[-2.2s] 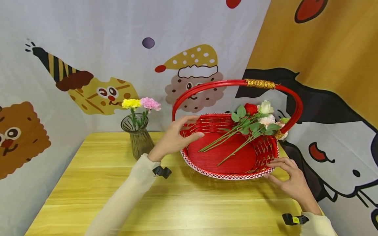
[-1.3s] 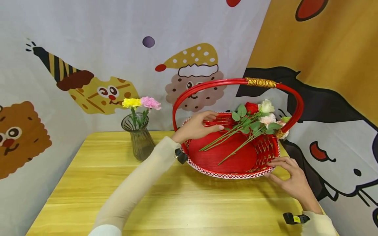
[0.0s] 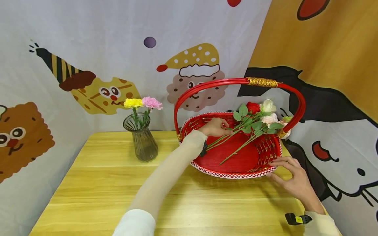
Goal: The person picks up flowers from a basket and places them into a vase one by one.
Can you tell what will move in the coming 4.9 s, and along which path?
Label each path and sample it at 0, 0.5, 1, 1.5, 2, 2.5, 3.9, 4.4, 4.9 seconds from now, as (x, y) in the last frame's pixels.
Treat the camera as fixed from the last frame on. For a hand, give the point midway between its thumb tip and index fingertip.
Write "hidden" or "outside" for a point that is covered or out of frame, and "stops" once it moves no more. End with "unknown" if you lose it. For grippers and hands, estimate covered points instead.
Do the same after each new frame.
left hand: (232, 131) (238, 134) (236, 133) (237, 133) (235, 132) (236, 127) (228, 131) (227, 139) (225, 141)

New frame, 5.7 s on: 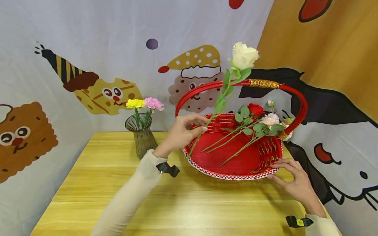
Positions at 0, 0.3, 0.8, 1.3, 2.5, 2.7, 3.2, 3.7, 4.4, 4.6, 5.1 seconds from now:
cream-white rose with leafy stem: (223, 97) (208, 90) (178, 81) (151, 68) (105, 57) (104, 56) (106, 72) (108, 91) (109, 104) (110, 108) (114, 115)
left hand: (210, 127) (198, 119) (176, 113) (154, 103) (115, 84) (113, 83) (117, 96) (123, 110) (126, 118) (128, 120) (126, 124)

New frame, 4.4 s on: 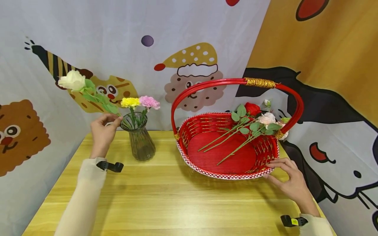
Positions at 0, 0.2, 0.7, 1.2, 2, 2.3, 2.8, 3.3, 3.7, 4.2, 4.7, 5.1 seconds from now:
cream-white rose with leafy stem: (102, 102) (103, 107) (108, 114) stops
left hand: (121, 117) (123, 119) (121, 123) (114, 123) (132, 123) (144, 123) (164, 126) (181, 127) (193, 124) (210, 124) (225, 125) (238, 127)

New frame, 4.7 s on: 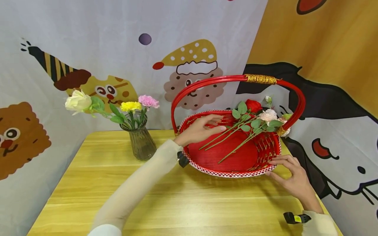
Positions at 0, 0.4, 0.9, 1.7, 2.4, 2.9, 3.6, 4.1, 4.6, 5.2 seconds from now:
pale pink flower sprig with green bud: (260, 129) (260, 129) (260, 129) (260, 129) (261, 129) (261, 128) (262, 127) (262, 124) (262, 123) (262, 119)
left hand: (226, 124) (239, 125) (252, 132) (251, 137) (250, 139) (252, 139) (252, 137) (252, 136) (253, 135) (254, 133)

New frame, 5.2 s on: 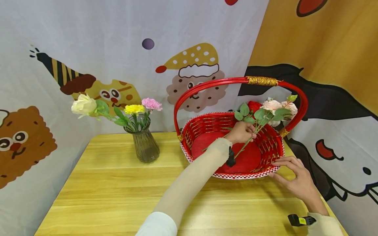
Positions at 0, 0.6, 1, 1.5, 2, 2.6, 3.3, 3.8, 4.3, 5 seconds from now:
pale pink flower sprig with green bud: (264, 121) (262, 118) (259, 115) (257, 114) (253, 116) (246, 122) (242, 124) (234, 124) (218, 118) (184, 105)
left hand: (257, 134) (256, 131) (255, 128) (252, 126) (245, 130) (238, 137) (235, 142) (226, 142) (211, 140) (182, 130)

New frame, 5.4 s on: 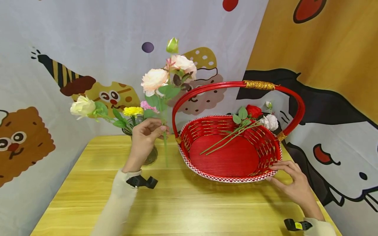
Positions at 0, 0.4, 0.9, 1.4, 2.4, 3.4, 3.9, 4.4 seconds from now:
pale pink flower sprig with green bud: (163, 99) (144, 89) (121, 74) (107, 63) (110, 67) (130, 97) (139, 108) (144, 116)
left hand: (166, 126) (151, 118) (131, 102) (118, 90) (121, 91) (133, 114) (135, 121) (137, 128)

